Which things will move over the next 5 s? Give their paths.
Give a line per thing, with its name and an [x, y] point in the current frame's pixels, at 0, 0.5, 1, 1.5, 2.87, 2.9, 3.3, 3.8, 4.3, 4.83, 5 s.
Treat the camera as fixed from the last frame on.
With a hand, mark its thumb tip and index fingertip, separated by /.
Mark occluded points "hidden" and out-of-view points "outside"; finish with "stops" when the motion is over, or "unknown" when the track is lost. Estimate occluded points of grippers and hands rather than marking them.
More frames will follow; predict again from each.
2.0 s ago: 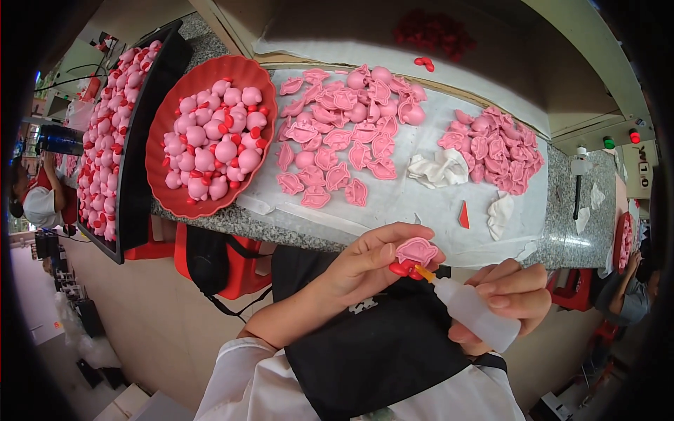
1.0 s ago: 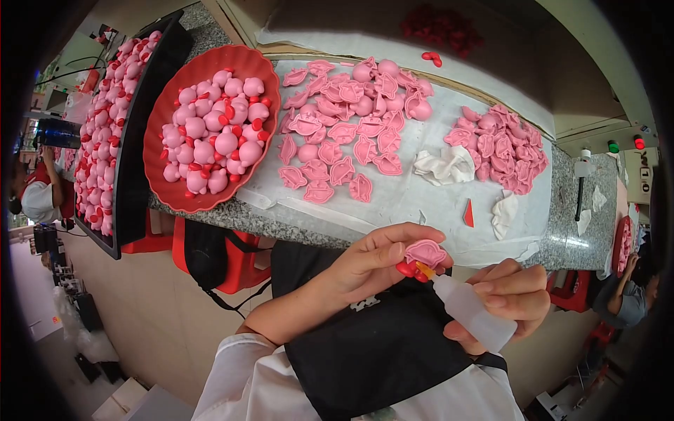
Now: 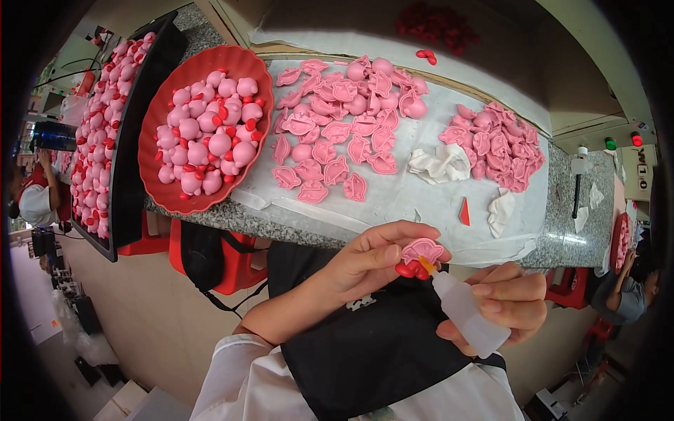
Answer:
glue bottle with orange nozzle: [470, 313] [470, 311] [470, 310] [471, 308] [480, 306] [480, 306] [496, 289] [496, 291] [485, 297] [487, 290] [490, 288]
left hand: [394, 251]/[434, 232] [395, 249]/[437, 231] [395, 249]/[437, 231] [395, 249]/[436, 231] [393, 250]/[430, 226] [393, 249]/[430, 226] [393, 249]/[426, 221] unknown
right hand: [419, 329]/[485, 309] [422, 336]/[485, 311] [422, 330]/[485, 312] [423, 323]/[484, 306] [435, 322]/[499, 302] [437, 321]/[501, 301] [447, 302]/[515, 274] [446, 305]/[511, 277] [439, 314]/[498, 290] [437, 306]/[500, 280] [439, 300]/[504, 273]

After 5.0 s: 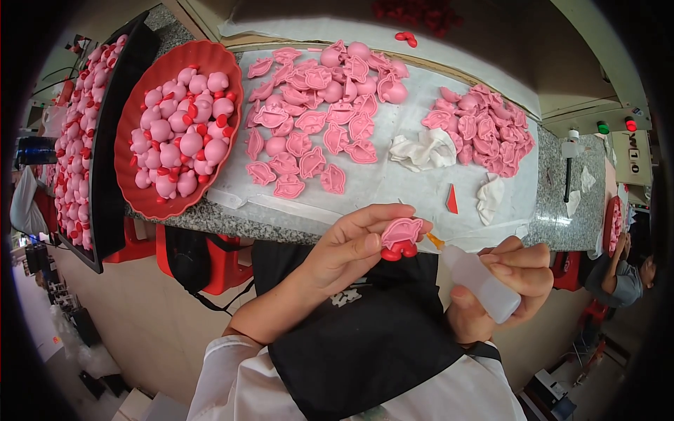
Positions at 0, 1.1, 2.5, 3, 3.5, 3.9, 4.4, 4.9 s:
pink toy body with red feet: [401, 237] [397, 232] [396, 233] [397, 234] [399, 235] [400, 236] [403, 235] [389, 215]
glue bottle with orange nozzle: [481, 283] [474, 287] [464, 300] [462, 300] [458, 298] [460, 293] [459, 293] [533, 252]
right hand: [428, 297]/[497, 269] [423, 306]/[490, 275] [413, 319]/[481, 289] [407, 322]/[478, 289] [413, 324]/[472, 287] [413, 323]/[478, 286] [419, 322]/[479, 285] [525, 272]/[542, 236]

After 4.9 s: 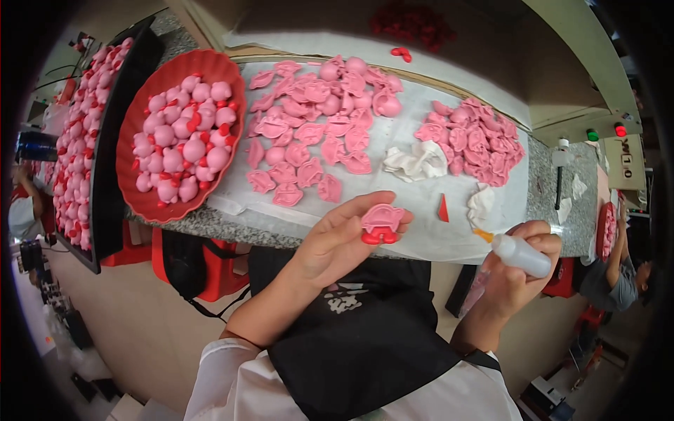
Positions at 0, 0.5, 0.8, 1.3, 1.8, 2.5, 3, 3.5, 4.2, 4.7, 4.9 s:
pink toy body with red feet: [381, 223] [382, 230] [382, 229] [365, 226] [382, 225] [307, 220] [292, 246] [321, 245] [368, 241] [389, 257] [388, 259]
glue bottle with orange nozzle: [520, 255] [453, 266] [447, 265] [520, 189] [501, 198] [417, 293] [415, 289] [427, 290] [461, 230] [441, 272] [440, 270]
pink half shell: hidden hidden hidden hidden hidden [367, 277] [367, 277] [394, 276] [430, 221] [396, 262] [393, 264]
left hand: [352, 222]/[389, 194] [356, 232]/[392, 199] [355, 229]/[391, 199] [333, 226]/[372, 198] [354, 221]/[389, 197] [270, 223]/[312, 186] [255, 246]/[292, 210] [288, 247]/[327, 211] [338, 236]/[380, 216] [374, 251]/[405, 231] [374, 252]/[405, 232]
right hand: [513, 273]/[529, 240] [419, 281]/[463, 254] [414, 278]/[455, 252] [513, 193]/[525, 180] [474, 186]/[474, 174] [396, 288]/[392, 275] [388, 288]/[390, 281] [401, 284]/[405, 275] [436, 236]/[438, 212] [394, 284]/[410, 249] [395, 281]/[408, 248]

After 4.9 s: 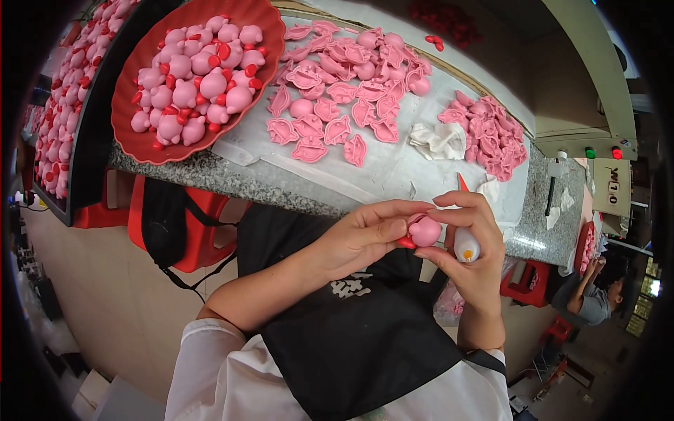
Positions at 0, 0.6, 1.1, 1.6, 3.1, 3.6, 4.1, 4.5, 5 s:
pink toy body with red feet: [412, 229] [394, 224] [403, 228] [420, 236] [420, 248] [438, 232] [441, 236] [436, 231] [435, 261]
glue bottle with orange nozzle: [465, 244] [478, 197] [476, 227] [481, 267] [463, 249] [470, 231] [473, 235] [470, 244] [471, 280]
pink half shell: [425, 232] [433, 180] stops
pink half shell: hidden hidden [454, 211] [445, 249] [426, 243] [444, 226] [446, 230] [439, 231] [436, 261]
left hand: [402, 220]/[429, 206] [375, 216]/[403, 197] [383, 219]/[411, 202] [403, 227]/[430, 215] [412, 245]/[423, 212] [426, 268]/[409, 232] [432, 271]/[421, 229] [430, 259]/[428, 213] [420, 268]/[429, 256]
right hand: [417, 254]/[437, 219] [447, 196]/[458, 173] [452, 223]/[462, 205] [437, 263]/[455, 231] [424, 266]/[425, 233] [458, 227]/[432, 219] [462, 231]/[434, 222] [433, 248]/[436, 215] [413, 280]/[441, 245]

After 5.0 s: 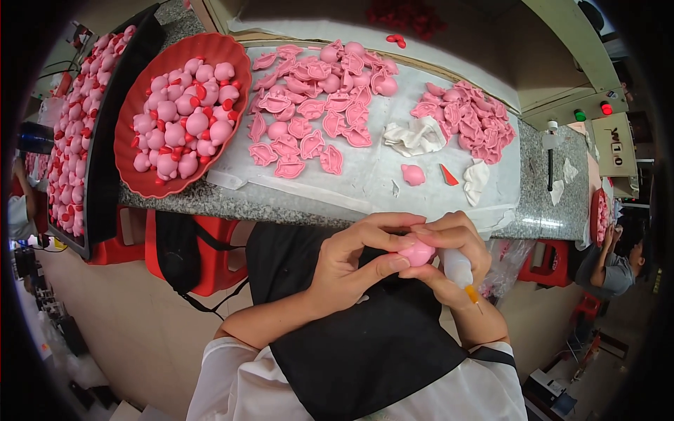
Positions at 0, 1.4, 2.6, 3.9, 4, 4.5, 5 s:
pink toy body with red feet: [416, 253] [387, 226] [398, 248] [397, 240] [397, 232] [390, 233] [395, 246]
glue bottle with orange nozzle: [457, 267] [430, 238] [450, 231] [451, 238] [483, 230] [499, 236] [511, 230]
pink half shell: [417, 253] [390, 224] [401, 244] [399, 235] [400, 228] [390, 233] [395, 246]
small crumpled white tissue: [476, 181] [476, 181] [476, 181] [404, 224] [442, 210] [463, 215] [475, 185]
left hand: [402, 262]/[407, 249] [370, 220]/[386, 202] [386, 227]/[413, 207] [387, 218]/[410, 215] [386, 218]/[413, 220] [403, 257]/[391, 216] [408, 266]/[394, 230]
right hand: [398, 275]/[420, 237] [380, 246]/[397, 212] [419, 255]/[410, 234] [409, 237]/[421, 216] [442, 217]/[454, 209] [470, 220]/[483, 214] [484, 212]/[498, 200]

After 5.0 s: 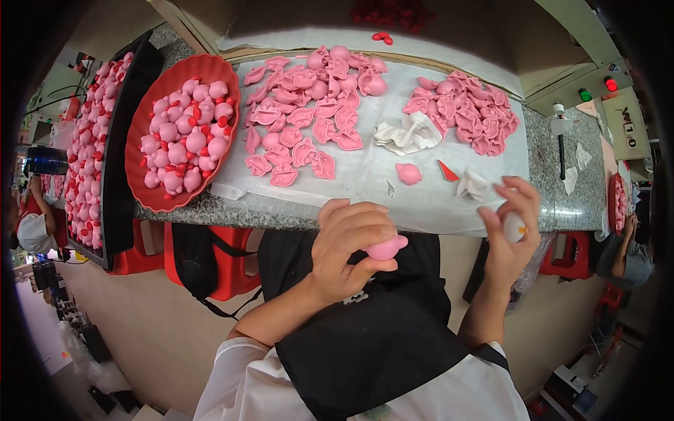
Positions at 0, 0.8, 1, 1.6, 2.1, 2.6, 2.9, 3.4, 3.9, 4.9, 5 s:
pink toy body with red feet: [384, 247] [398, 242] [417, 232] [423, 221] [393, 231] [390, 234] [385, 227] [387, 218] [384, 224] [399, 255] [400, 257]
glue bottle with orange nozzle: [514, 226] [437, 229] [441, 214] [434, 205] [443, 239] [444, 244] [452, 229] [486, 231] [482, 215] [451, 229] [450, 233]
pink half shell: [384, 247] [400, 242] [419, 229] [425, 218] [394, 231] [390, 236] [385, 228] [388, 219] [384, 220] [403, 250] [403, 252]
small crumpled white tissue: [472, 184] [472, 184] [472, 184] [472, 184] [472, 184] [472, 184] [472, 184] [449, 206] [438, 198] [473, 178] [473, 178]
left hand: [400, 268]/[383, 232] [401, 272]/[389, 239] [418, 251]/[409, 230] [421, 239]/[419, 218] [378, 250]/[382, 226] [403, 258]/[396, 219] [398, 242]/[386, 214] [395, 223]/[384, 209] [366, 227]/[393, 211] [381, 233]/[422, 239] [385, 248]/[419, 239]
right hand: [485, 208]/[498, 195] [420, 239]/[416, 224] [424, 220]/[416, 212] [420, 217]/[413, 201] [415, 242]/[415, 228] [398, 246]/[407, 231] [413, 232]/[420, 208] [451, 219]/[454, 207] [442, 206]/[453, 188] [417, 251]/[408, 231] [418, 255]/[408, 233]

